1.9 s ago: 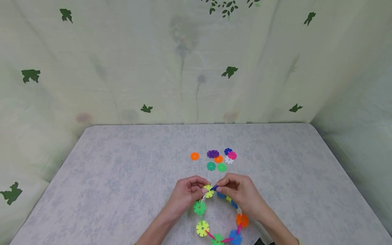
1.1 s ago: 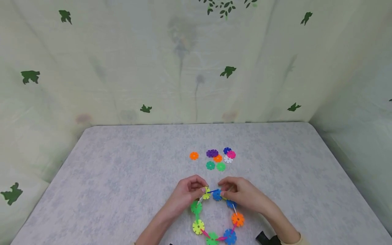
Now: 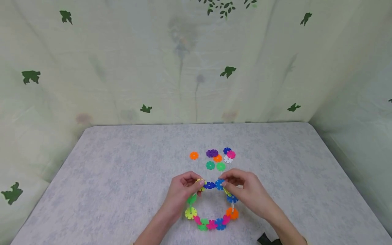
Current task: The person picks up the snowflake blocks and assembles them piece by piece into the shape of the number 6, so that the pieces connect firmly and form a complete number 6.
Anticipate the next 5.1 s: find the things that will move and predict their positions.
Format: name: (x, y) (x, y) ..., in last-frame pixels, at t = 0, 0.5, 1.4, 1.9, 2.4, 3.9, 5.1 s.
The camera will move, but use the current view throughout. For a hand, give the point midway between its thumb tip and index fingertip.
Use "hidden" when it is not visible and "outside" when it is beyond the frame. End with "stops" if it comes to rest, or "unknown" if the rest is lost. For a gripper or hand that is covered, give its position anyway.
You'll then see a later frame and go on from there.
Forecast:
multicolored snowflake block ring assembly: (220, 184) (221, 184) (215, 183) (219, 185) (220, 187) (222, 192) (220, 191)
pink snowflake block: (231, 154) (231, 154) (231, 154) (231, 155) (233, 159) (213, 182) (212, 183)
right hand: (215, 182) (216, 183) (216, 175) (225, 154) (227, 157) (210, 180) (209, 180)

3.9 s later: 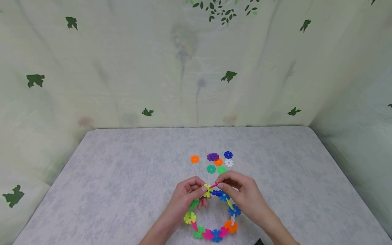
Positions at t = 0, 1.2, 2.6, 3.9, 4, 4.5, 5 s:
dark blue snowflake block: (228, 155) (228, 155) (228, 155) (231, 157) (231, 157) (230, 166) (225, 178)
right hand: (212, 183) (210, 183) (211, 176) (224, 156) (224, 157) (225, 165) (219, 174)

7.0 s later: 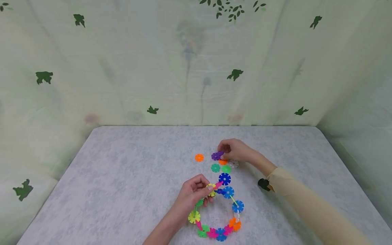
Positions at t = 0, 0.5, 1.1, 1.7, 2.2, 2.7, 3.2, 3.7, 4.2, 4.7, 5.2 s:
multicolored snowflake block ring assembly: (228, 193) (228, 192) (228, 191) (227, 190) (224, 192) (224, 194) (225, 195) (216, 190) (216, 191) (216, 193) (219, 195)
pink snowflake block: (219, 185) (218, 184) (217, 184) (216, 183) (212, 186) (215, 189) (214, 191) (205, 186) (205, 188) (204, 190) (207, 192)
dark blue snowflake block: (225, 179) (223, 178) (224, 178) (221, 177) (217, 180) (219, 182) (219, 183) (209, 179) (208, 181) (209, 182) (211, 184)
purple snowflake block: (220, 155) (227, 159) (235, 172) (231, 174) (226, 177) (227, 177) (226, 178) (213, 173) (212, 174) (213, 175) (216, 176)
orange snowflake block: (224, 162) (224, 162) (224, 162) (224, 162) (224, 162) (224, 162) (224, 162) (224, 162) (223, 160) (229, 161) (233, 170)
left hand: (207, 187) (206, 186) (206, 186) (205, 186) (210, 181) (212, 183) (212, 184) (202, 180) (202, 177) (204, 177) (207, 178)
right hand: (213, 155) (220, 157) (230, 169) (228, 173) (223, 175) (222, 176) (220, 178) (225, 166) (217, 161) (220, 161) (227, 167)

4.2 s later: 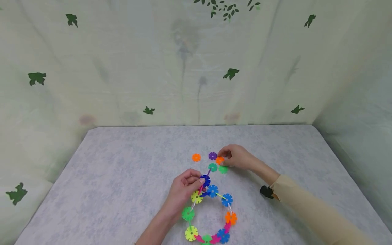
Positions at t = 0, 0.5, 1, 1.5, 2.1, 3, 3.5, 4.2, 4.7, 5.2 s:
multicolored snowflake block ring assembly: (213, 191) (213, 193) (216, 195) (218, 198) (219, 200) (216, 197) (214, 196) (216, 198) (217, 199) (217, 202)
pink snowflake block: (202, 189) (201, 190) (204, 192) (206, 195) (207, 196) (204, 193) (203, 194) (205, 195) stops
dark blue snowflake block: (205, 181) (206, 182) (208, 184) (211, 188) (212, 188) (208, 185) (208, 186) (209, 187) stops
purple snowflake block: (208, 174) (209, 175) (213, 176) (216, 180) (216, 181) (211, 177) (211, 178) (213, 179) (213, 179) (215, 182)
orange snowflake block: (220, 160) (225, 161) (229, 170) (223, 172) (221, 173) (214, 169) (214, 171) (217, 171) (218, 171) (219, 174)
white snowflake block: (231, 162) (231, 162) (231, 162) (231, 162) (231, 162) (233, 166) (235, 166) (229, 166) (226, 168) (226, 172)
left hand: (199, 177) (200, 177) (204, 177) (208, 181) (207, 182) (202, 180) (201, 177) (204, 175) (206, 176) (206, 179)
right hand: (214, 160) (217, 161) (223, 167) (218, 169) (215, 170) (227, 166) (229, 165) (225, 169) (222, 170) (223, 172)

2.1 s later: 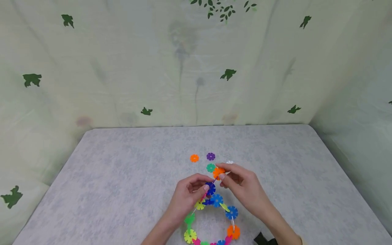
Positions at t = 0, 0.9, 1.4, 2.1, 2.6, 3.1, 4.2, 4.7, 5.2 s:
purple snowflake block: (214, 181) (209, 177) (209, 178) (211, 180) (211, 179) (213, 182) (207, 179) stops
orange snowflake block: (219, 174) (212, 170) (212, 171) (214, 171) (216, 172) (216, 175) (211, 172) stops
white snowflake block: (230, 163) (231, 166) (232, 166) (227, 167) (224, 168) (224, 172) (221, 168) stops
light green snowflake block: (222, 170) (222, 170) (222, 170) (222, 170) (222, 170) (222, 170) (222, 170) (223, 172) (229, 168)
left hand: (205, 182) (200, 180) (199, 177) (202, 176) (204, 177) (204, 180) (201, 177) stops
right hand: (213, 171) (225, 166) (226, 165) (223, 169) (220, 170) (221, 172) (218, 168) (217, 173) (222, 165)

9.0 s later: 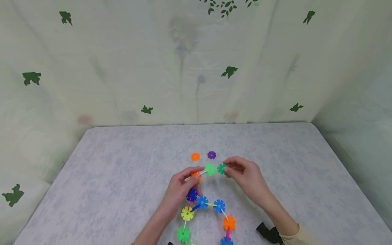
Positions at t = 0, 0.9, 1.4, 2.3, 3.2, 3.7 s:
multicolored snowflake block ring assembly: (202, 202) (204, 204) (205, 204) (206, 207) (199, 210) (202, 203)
pink snowflake block: (190, 204) (191, 205) (192, 206) (194, 207) (186, 214) (191, 208)
dark blue snowflake block: (192, 195) (194, 196) (195, 197) (197, 198) (186, 204) (190, 198)
orange snowflake block: (196, 178) (196, 177) (196, 178) hidden (188, 188) (188, 182)
light green snowflake block: (210, 169) (210, 168) (210, 169) (212, 171) (197, 173) (193, 167)
teal green snowflake block: (222, 169) (218, 170) (218, 170) (218, 172) (205, 172) (201, 163)
left hand: (196, 172) (199, 172) (199, 173) (200, 174) (192, 173) (187, 168)
right hand: (217, 167) (215, 172) (214, 173) (214, 176) (209, 158) (208, 159)

